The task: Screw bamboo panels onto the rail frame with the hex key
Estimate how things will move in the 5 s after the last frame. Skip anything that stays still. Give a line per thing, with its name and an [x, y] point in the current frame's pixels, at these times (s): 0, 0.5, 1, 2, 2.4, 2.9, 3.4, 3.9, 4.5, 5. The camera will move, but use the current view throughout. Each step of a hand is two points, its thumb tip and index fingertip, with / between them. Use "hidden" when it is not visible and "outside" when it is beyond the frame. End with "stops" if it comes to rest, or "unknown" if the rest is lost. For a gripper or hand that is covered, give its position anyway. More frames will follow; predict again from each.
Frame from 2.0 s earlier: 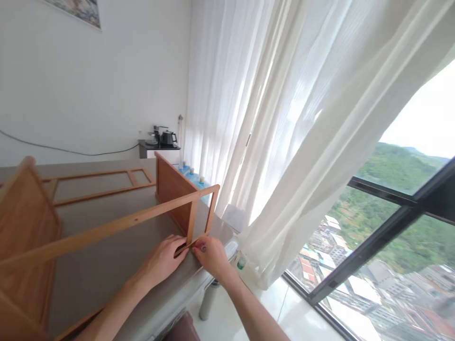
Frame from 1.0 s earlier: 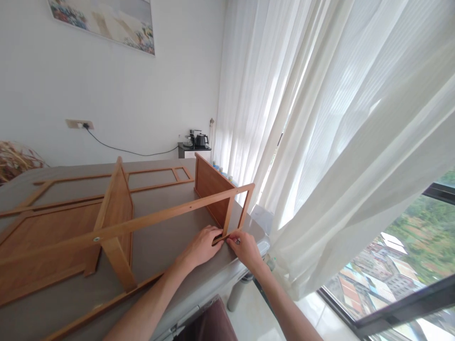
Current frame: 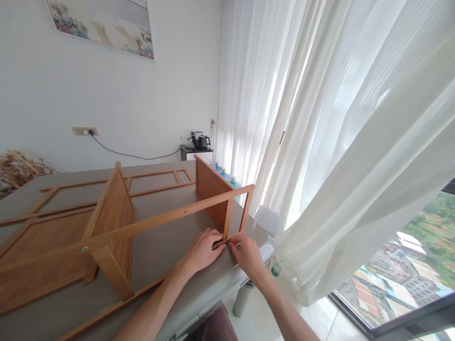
left hand: [224, 244]/[226, 245] [224, 245]/[228, 241] [224, 245]/[228, 241] [224, 245]/[227, 244] [224, 245]/[227, 241] [223, 239]/[220, 225] stops

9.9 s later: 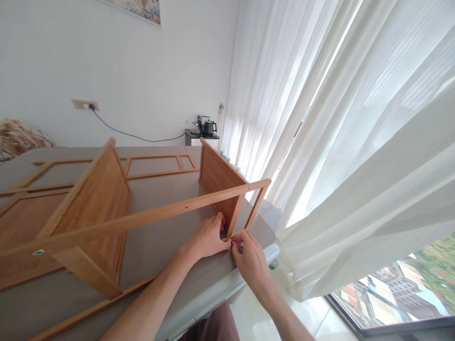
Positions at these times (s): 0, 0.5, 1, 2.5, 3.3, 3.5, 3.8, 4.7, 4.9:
small metal hex key: [240, 249] [242, 250] [246, 249] [250, 248] [240, 240] [240, 241] [240, 240] [237, 242] [237, 243]
right hand: [239, 243]/[237, 245] [240, 242]/[236, 246] [241, 242]/[236, 245] [248, 247]/[242, 251] stops

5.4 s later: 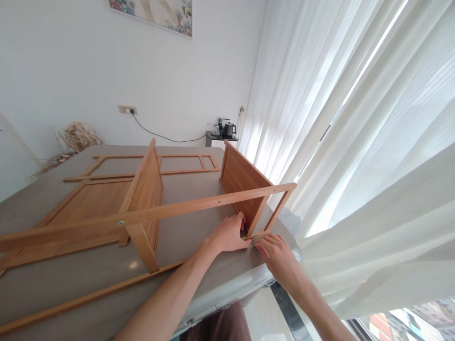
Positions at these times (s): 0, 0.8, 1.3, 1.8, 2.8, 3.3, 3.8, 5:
right hand: [260, 245]/[254, 249] [260, 248]/[256, 251] [259, 244]/[258, 251] [259, 246]/[259, 255] [262, 246]/[258, 248] [260, 246]/[258, 248] [259, 245]/[260, 254] [258, 245]/[261, 257]

